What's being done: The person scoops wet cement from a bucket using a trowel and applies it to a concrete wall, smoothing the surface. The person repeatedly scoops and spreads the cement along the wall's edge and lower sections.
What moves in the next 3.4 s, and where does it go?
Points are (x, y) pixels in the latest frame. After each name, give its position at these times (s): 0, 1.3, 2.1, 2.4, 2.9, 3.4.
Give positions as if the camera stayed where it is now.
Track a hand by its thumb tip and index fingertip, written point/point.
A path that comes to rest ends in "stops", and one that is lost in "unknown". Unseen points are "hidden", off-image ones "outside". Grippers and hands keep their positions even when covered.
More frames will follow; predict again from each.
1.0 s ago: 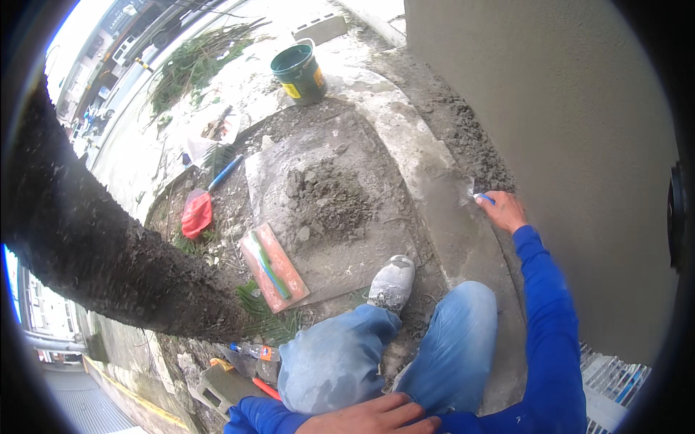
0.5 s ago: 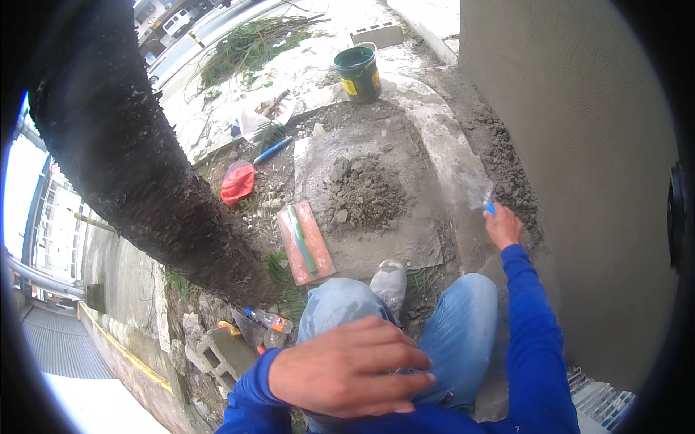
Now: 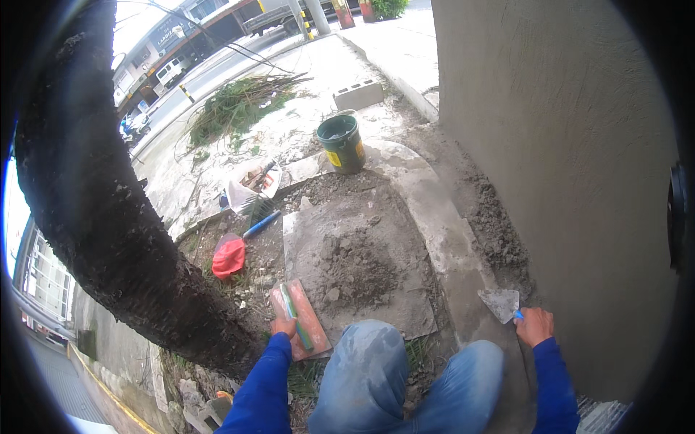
metal trowel with blue handle: (505, 307) (548, 275) (535, 318) (520, 288) (508, 270) (509, 245)
left hand: (291, 316)/(278, 312) (290, 322)/(282, 329) (290, 315)/(281, 322) (286, 320)/(278, 325) (314, 220)/(308, 214) (439, 315)/(440, 309)
right hand: (517, 321)/(523, 320) (565, 301)/(574, 303) (534, 336)/(539, 345) (521, 297)/(526, 306) (507, 271)/(514, 278) (505, 250)/(513, 256)

